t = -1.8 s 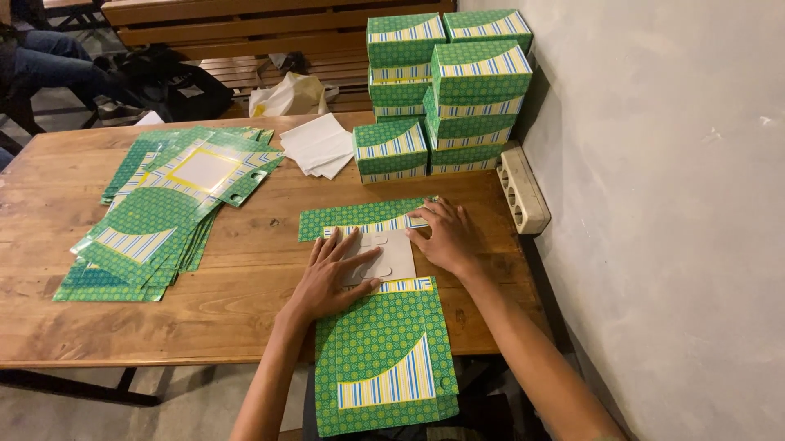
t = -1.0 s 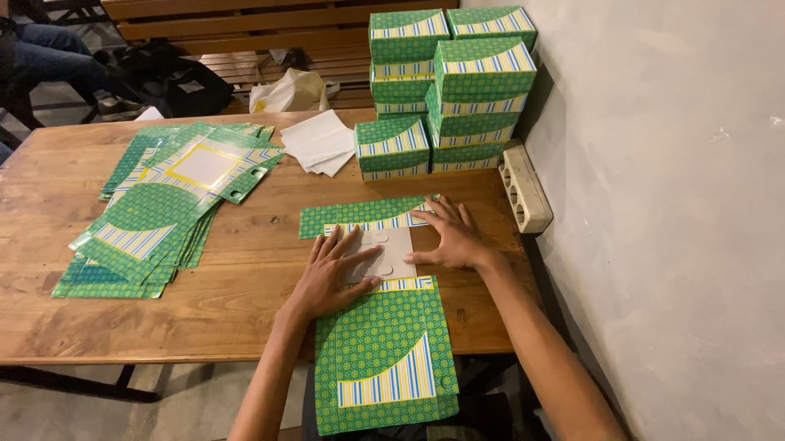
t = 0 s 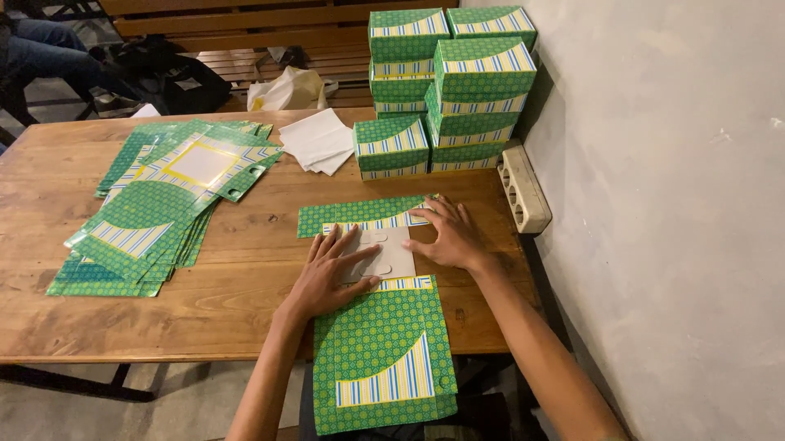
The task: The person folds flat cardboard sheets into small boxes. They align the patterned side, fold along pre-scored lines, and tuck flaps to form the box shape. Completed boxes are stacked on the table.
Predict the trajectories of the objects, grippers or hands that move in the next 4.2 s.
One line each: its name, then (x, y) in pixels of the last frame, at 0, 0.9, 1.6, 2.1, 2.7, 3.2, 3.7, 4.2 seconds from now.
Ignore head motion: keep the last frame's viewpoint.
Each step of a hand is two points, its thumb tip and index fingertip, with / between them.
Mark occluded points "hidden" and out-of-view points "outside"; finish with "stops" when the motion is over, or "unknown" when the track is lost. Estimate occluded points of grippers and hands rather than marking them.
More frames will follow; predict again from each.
green patterned cardboard box blank: (377, 305) (375, 303) (376, 303) (373, 304) (368, 294) (313, 277) (362, 258) (390, 262)
left hand: (379, 283)/(381, 252) (362, 261)/(348, 232) (342, 243)/(324, 222) (345, 261)/(333, 230) (328, 258)/(316, 264) (260, 237)/(261, 252) (337, 293)/(376, 269) (389, 327)/(415, 287)
right hand: (404, 245)/(408, 214) (376, 248)/(360, 232) (363, 244)/(353, 228) (357, 248)/(352, 230) (405, 242)/(392, 201) (416, 226)/(413, 203) (435, 204)/(423, 197) (424, 212)/(419, 196)

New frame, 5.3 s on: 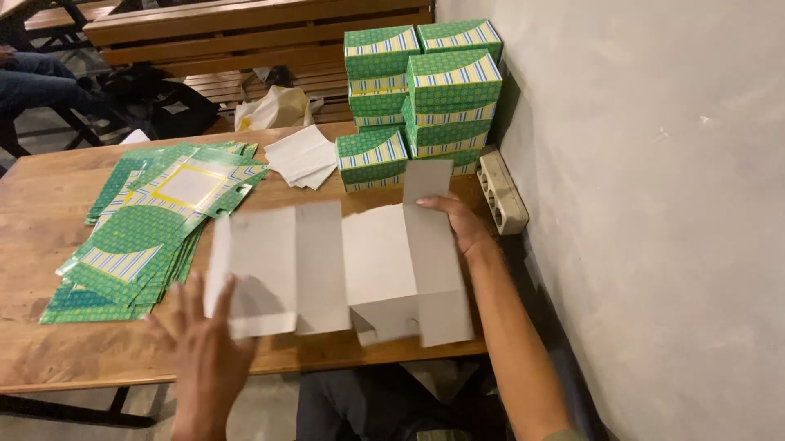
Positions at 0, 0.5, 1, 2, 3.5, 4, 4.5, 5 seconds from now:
green patterned cardboard box blank: (340, 267) (353, 280) (353, 281) (351, 280) (351, 280) (343, 278) (354, 272) (353, 268)
left hand: (258, 334)/(237, 277) (397, 364)/(393, 311) (393, 355)/(390, 318) (385, 330)/(379, 306) (367, 252)/(358, 226) (358, 254)/(346, 225) (368, 273)/(348, 229) (367, 277)/(351, 229)
right hand: (420, 202)/(413, 196) (410, 217)/(419, 198) (414, 220)/(416, 205) (409, 214)/(405, 208) (404, 217)/(403, 206) (405, 224)/(405, 216) (421, 213)/(422, 201) (413, 209)/(419, 205)

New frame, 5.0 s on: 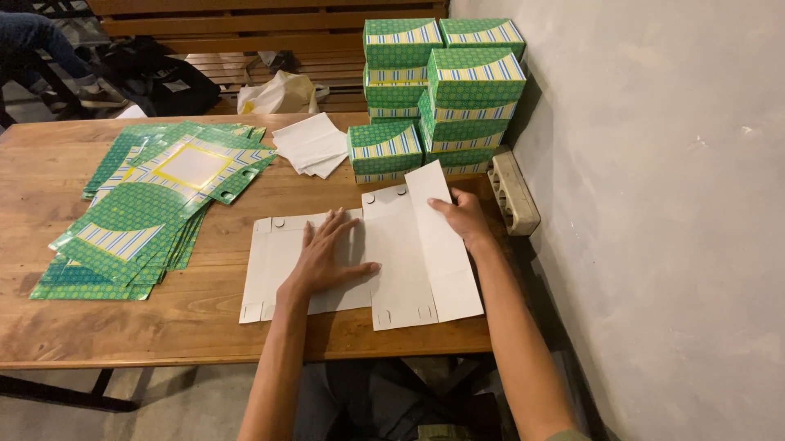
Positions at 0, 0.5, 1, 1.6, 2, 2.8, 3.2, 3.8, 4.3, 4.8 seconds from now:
green patterned cardboard box blank: (361, 260) (347, 263) (348, 267) (343, 267) (342, 268) (331, 268) (322, 261) (320, 264) stops
left hand: (376, 269)/(360, 220) (402, 280)/(383, 226) (407, 280)/(405, 235) (403, 280)/(396, 231) (401, 269)/(391, 227) (394, 250)/(376, 200) (385, 266)/(387, 210) (393, 263)/(384, 226) (392, 260)/(382, 224) (399, 271)/(384, 225)
right hand: (426, 205)/(431, 200) (406, 215)/(411, 213) (404, 195)/(398, 202) (400, 208)/(393, 201) (394, 207)/(391, 201) (385, 225)/(381, 205) (389, 209)/(389, 196) (386, 228)/(388, 210) (390, 223)/(388, 208) (389, 270)/(389, 220)

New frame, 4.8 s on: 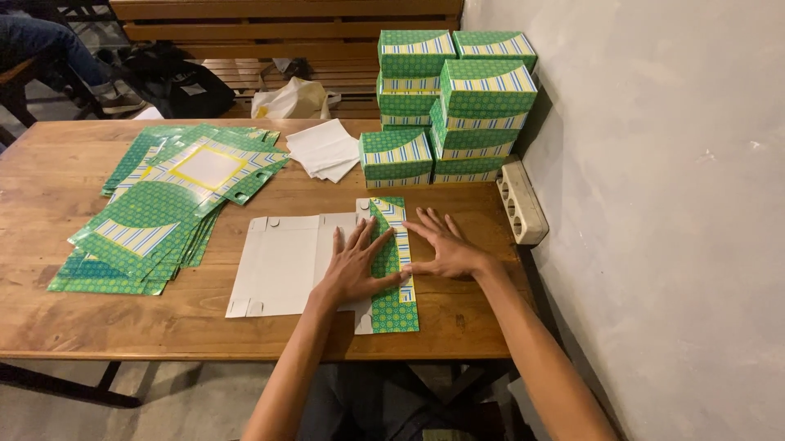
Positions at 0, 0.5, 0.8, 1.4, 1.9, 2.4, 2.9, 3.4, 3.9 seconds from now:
left hand: (410, 275)/(395, 229) (402, 260)/(396, 231) (399, 262)/(396, 230) (401, 262)/(396, 232) (402, 261)/(395, 231) (400, 261)/(397, 230) (400, 262)/(397, 230) (400, 261)/(395, 231) (366, 230)/(369, 210)
right hand: (400, 274)/(400, 225) (402, 292)/(401, 225) (407, 252)/(403, 227) (407, 229)/(408, 225) (404, 260)/(407, 226) (402, 290)/(402, 225) (401, 249)/(403, 225) (408, 236)/(409, 226) (404, 276)/(383, 259)

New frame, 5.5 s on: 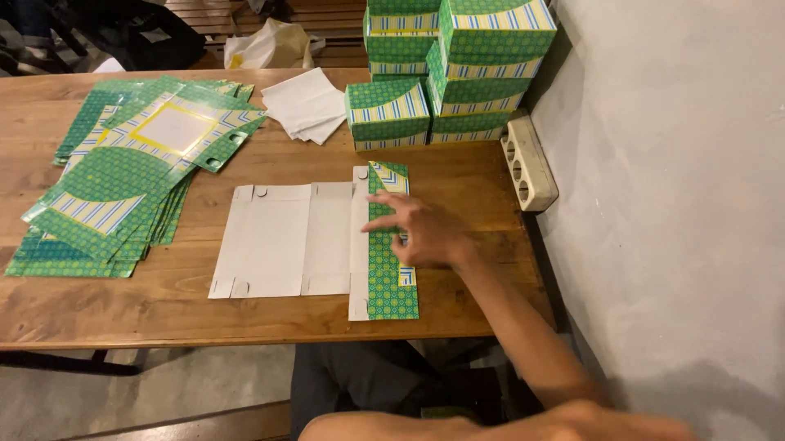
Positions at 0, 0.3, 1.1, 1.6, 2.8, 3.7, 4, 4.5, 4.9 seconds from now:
green patterned cardboard box blank: (320, 241) (329, 242) (318, 242) (312, 170) (303, 243) (316, 231) (308, 226) stops
left hand: (528, 304)/(568, 283) (503, 344)/(525, 319) (366, 335)/(329, 274) (252, 257)/(216, 231) (371, 217)/(354, 179) (394, 213)/(385, 185) (387, 204)/(387, 182) (377, 194)/(385, 177) (374, 194)/(376, 177)
right hand: (398, 238)/(364, 232) (399, 243)/(379, 240) (418, 191)/(413, 182) (435, 161)/(438, 150) (385, 220)/(382, 210) (395, 186)/(395, 163) (392, 200)/(400, 165) (390, 250)/(397, 169) (382, 245)/(393, 169)

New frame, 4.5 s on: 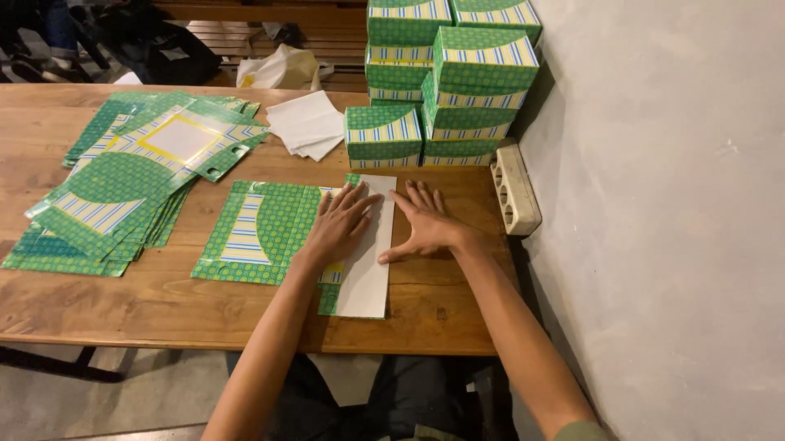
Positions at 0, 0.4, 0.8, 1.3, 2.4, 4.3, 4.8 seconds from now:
right hand: (378, 268)/(391, 191) (372, 263)/(388, 191) (385, 206)/(386, 188) (377, 249)/(388, 192) (378, 229)/(389, 187) (374, 221)/(390, 185) unknown

